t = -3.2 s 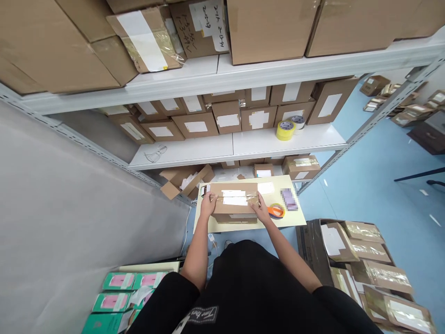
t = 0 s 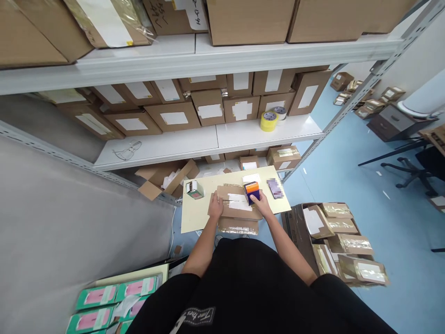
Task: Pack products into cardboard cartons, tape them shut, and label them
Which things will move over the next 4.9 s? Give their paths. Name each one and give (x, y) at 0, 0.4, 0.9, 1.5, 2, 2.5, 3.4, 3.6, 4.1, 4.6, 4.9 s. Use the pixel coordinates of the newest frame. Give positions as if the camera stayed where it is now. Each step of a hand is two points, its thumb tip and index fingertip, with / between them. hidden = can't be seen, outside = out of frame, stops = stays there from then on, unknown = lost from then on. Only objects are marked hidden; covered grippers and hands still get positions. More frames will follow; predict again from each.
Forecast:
orange and blue tape dispenser: (252, 192) (246, 200) (247, 201) (245, 202) (250, 199) (246, 195) (249, 191) (247, 189) (246, 190) (245, 194) (242, 198)
left hand: (221, 197)/(215, 191) (221, 196)/(217, 194) (226, 195)/(228, 198) (236, 193)/(234, 198) (227, 187)/(226, 194) (236, 192)/(237, 194) (227, 195)/(228, 195) (232, 196)/(233, 195) (235, 198)/(236, 196) (236, 201)/(232, 195) (228, 187)/(229, 193)
right hand: (251, 195)/(251, 191) (245, 202)/(244, 200) (245, 203)/(245, 201) (244, 205)/(244, 202) (250, 203)/(249, 199) (244, 206)/(246, 197) (246, 196)/(245, 190) (243, 195)/(242, 190) (242, 197)/(241, 190) (243, 203)/(242, 191) (243, 210)/(243, 201)

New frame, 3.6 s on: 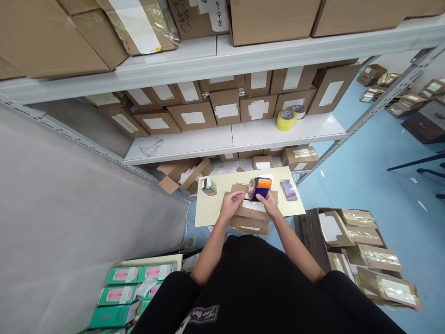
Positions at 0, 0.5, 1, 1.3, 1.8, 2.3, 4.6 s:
orange and blue tape dispenser: (261, 188) (262, 190) (260, 194) (256, 198) (255, 199) (255, 199) (260, 197)
left hand: (245, 194)/(246, 194) (248, 196)/(249, 195) (249, 200)/(245, 194) (241, 186)/(242, 191) (248, 187)/(243, 196) (245, 189)/(243, 195) (225, 199)/(225, 205)
right hand: (256, 195)/(255, 189) (255, 196)/(255, 189) (256, 202)/(255, 191) (256, 210)/(256, 200) (254, 211)/(254, 203) (253, 212)/(254, 202) (259, 201)/(267, 203)

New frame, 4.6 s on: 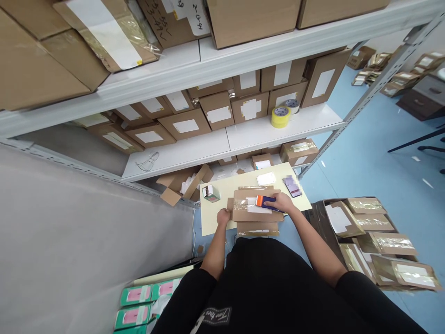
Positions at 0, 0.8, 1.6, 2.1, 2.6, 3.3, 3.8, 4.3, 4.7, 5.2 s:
brown cardboard carton: (257, 209) (258, 208) (250, 209) (249, 209) (248, 207) (246, 196) (244, 197) (243, 197) (246, 192) (244, 191)
orange and blue tape dispenser: (265, 201) (291, 202) (283, 196) (287, 202) stops
left hand: (229, 204)/(230, 209) (238, 199)/(236, 200) (230, 202)/(226, 201) (229, 203)/(224, 203) (229, 203)/(228, 203) (218, 195)/(218, 191) (231, 208)/(225, 201) (229, 208)/(218, 198) (233, 213)/(223, 199) (236, 197)/(238, 192)
right hand: (264, 202)/(273, 203) (288, 205)/(298, 203) (282, 200)/(285, 200) (271, 195)/(271, 195) (265, 201)/(270, 195) (275, 184)/(272, 184) unknown

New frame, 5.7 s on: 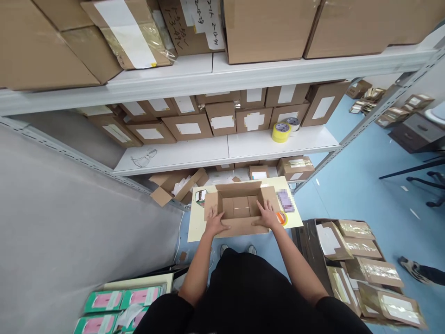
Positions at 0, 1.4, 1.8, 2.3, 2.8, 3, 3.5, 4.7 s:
brown cardboard carton: (241, 207) (241, 222) (232, 244) outside outside outside outside outside
left hand: (230, 228)/(224, 213) (227, 247)/(228, 245) (221, 285)/(221, 284) outside outside outside outside outside
right hand: (254, 223)/(257, 201) (232, 204)/(231, 204) (219, 230)/(216, 228) outside outside outside outside outside

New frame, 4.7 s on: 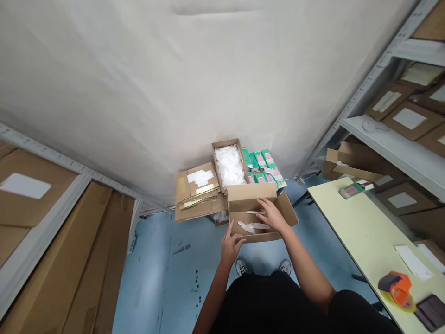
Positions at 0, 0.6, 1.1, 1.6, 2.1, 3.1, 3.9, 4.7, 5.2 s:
brown cardboard carton: (256, 215) (342, 211) (389, 223) (383, 211) (380, 210) (376, 210) (378, 207) (381, 208) (386, 209)
green and pink product box: (353, 190) (353, 190) (353, 190) (353, 190) (353, 190) (347, 172) (379, 205) (356, 214) (354, 215)
white packing paper strips: (252, 226) (367, 217) (414, 212) (401, 185) (394, 180) (394, 180) (394, 180) (403, 201) hidden
left hand: (243, 238)/(242, 238) (319, 221)/(318, 220) (350, 216)/(352, 216) (345, 204)/(347, 204) (356, 189)/(361, 187) (351, 165)/(352, 157) (380, 180)/(378, 177) (341, 207)/(351, 204) (344, 216)/(342, 216)
right hand: (259, 215)/(257, 200) (376, 219)/(375, 213) (423, 232)/(424, 224) (405, 201)/(414, 205) (378, 179)/(379, 180) (369, 174)/(365, 175) (403, 209)/(413, 216) (400, 220)/(414, 225) (403, 231)/(413, 227)

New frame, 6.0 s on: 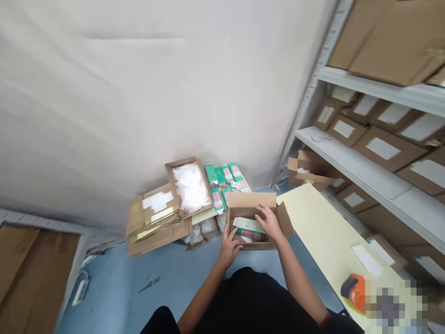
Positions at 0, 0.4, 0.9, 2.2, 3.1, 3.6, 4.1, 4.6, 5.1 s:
brown cardboard carton: (255, 222) (205, 238) (188, 237) (206, 237) (305, 218) (329, 213) stops
green and pink product box: (250, 230) (203, 245) (187, 243) (205, 245) (296, 224) (319, 218) stops
white packing paper strips: hidden hidden (193, 197) (199, 242) (286, 217) (313, 210) (317, 212) stops
left hand: (240, 245)/(240, 248) (193, 267)/(194, 269) (178, 266)/(181, 267) (199, 267)/(200, 267) (282, 231)/(283, 231) (301, 216)/(303, 216) (299, 200)/(299, 193) (298, 211)/(307, 206) unknown
right hand: (256, 216)/(254, 209) (195, 217)/(194, 205) (181, 208)/(183, 199) (208, 235)/(206, 225) (310, 230)/(314, 218) (335, 232)/(340, 227) (342, 242)/(344, 237) (351, 252)/(354, 250) (324, 238)/(331, 238)

